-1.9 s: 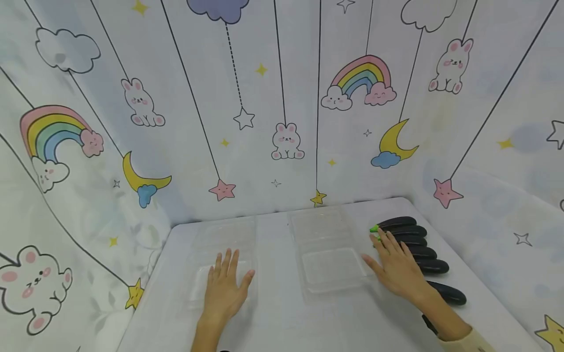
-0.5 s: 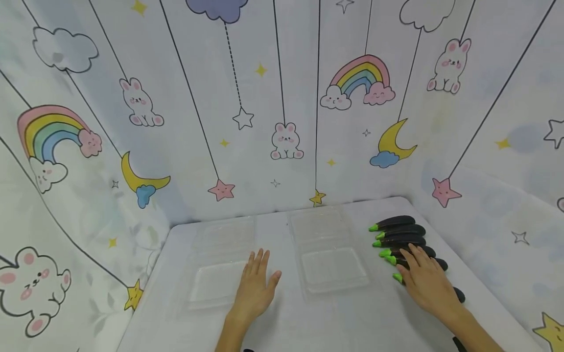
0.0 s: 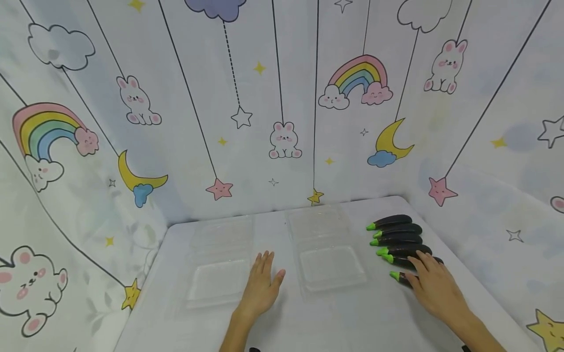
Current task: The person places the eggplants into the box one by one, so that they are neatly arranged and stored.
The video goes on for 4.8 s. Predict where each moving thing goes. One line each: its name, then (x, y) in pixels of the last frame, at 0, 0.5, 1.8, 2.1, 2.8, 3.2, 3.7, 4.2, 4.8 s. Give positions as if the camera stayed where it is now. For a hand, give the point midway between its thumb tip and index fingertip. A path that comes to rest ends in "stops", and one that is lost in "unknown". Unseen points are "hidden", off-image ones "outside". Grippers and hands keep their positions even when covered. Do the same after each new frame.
dark toy eggplant with green stem: (425, 284) (425, 284) (424, 284) (423, 284) (420, 279) (414, 270) (403, 258) (394, 251) (382, 245)
left hand: (279, 263) (289, 261) (295, 262) stops
right hand: (411, 268) (417, 275) (425, 285) (426, 284) (424, 281) (416, 271) (406, 258) (397, 251) (384, 244)

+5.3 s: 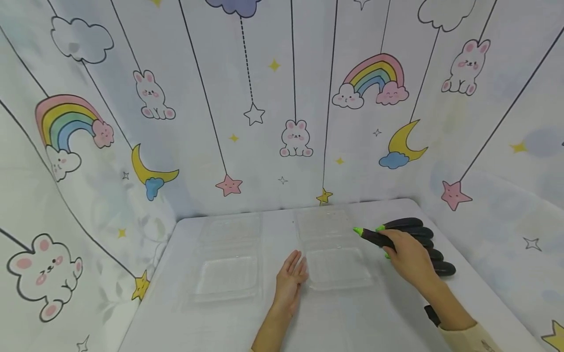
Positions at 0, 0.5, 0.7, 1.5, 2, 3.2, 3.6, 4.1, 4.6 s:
dark toy eggplant with green stem: (385, 242) (375, 240) (373, 239) (356, 243) (346, 242) (338, 247) stops
right hand: (385, 241) (377, 240) (375, 239) (357, 243) (347, 243) (340, 248) stops

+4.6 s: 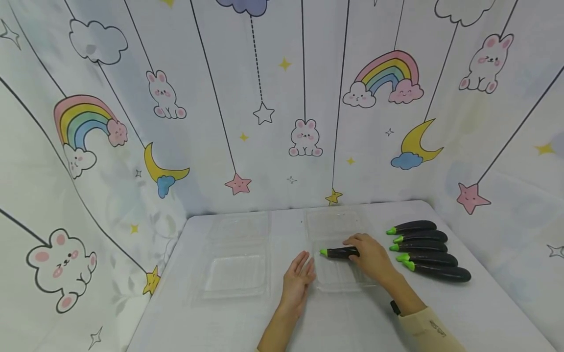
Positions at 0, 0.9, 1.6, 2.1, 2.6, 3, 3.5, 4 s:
right hand: (350, 252) (365, 245) (383, 246) (400, 252) (416, 259) (428, 266) (437, 272) (440, 274)

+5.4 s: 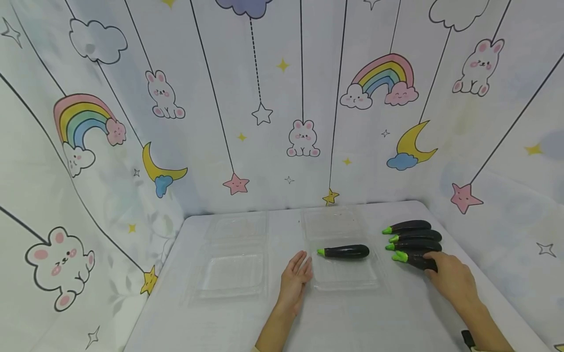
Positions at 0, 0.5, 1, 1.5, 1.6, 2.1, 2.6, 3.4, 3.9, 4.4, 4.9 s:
dark toy eggplant with green stem: (429, 264) (427, 260) (425, 257) (419, 254) (415, 253) (403, 252) (389, 250) (366, 249) (355, 251) (347, 254) (346, 257)
right hand: (430, 267) (427, 261) (423, 258) (414, 253) (412, 253) (401, 252) (387, 250) (367, 249) (356, 251) (349, 254) (348, 257)

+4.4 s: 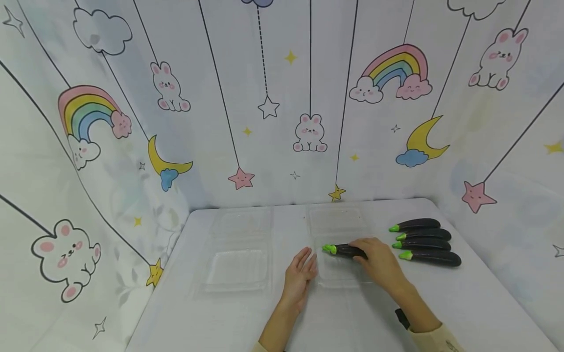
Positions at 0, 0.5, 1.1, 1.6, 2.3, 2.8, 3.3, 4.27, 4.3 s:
right hand: (355, 253) (353, 255) (352, 258) (354, 259) (361, 255) (372, 250) (387, 250) (417, 255) (418, 255)

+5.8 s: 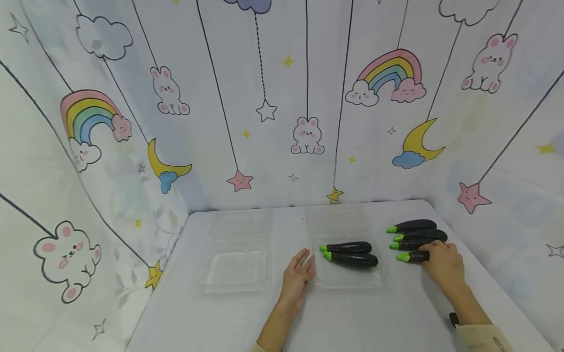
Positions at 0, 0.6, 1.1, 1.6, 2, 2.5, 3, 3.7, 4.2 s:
dark toy eggplant with green stem: (427, 257) (429, 256) (428, 251) (426, 246) (422, 245) (414, 244) (404, 244) (384, 244) (372, 246)
right hand: (428, 258) (428, 257) (425, 252) (423, 246) (418, 244) (409, 242) (400, 242) (380, 244) (369, 245)

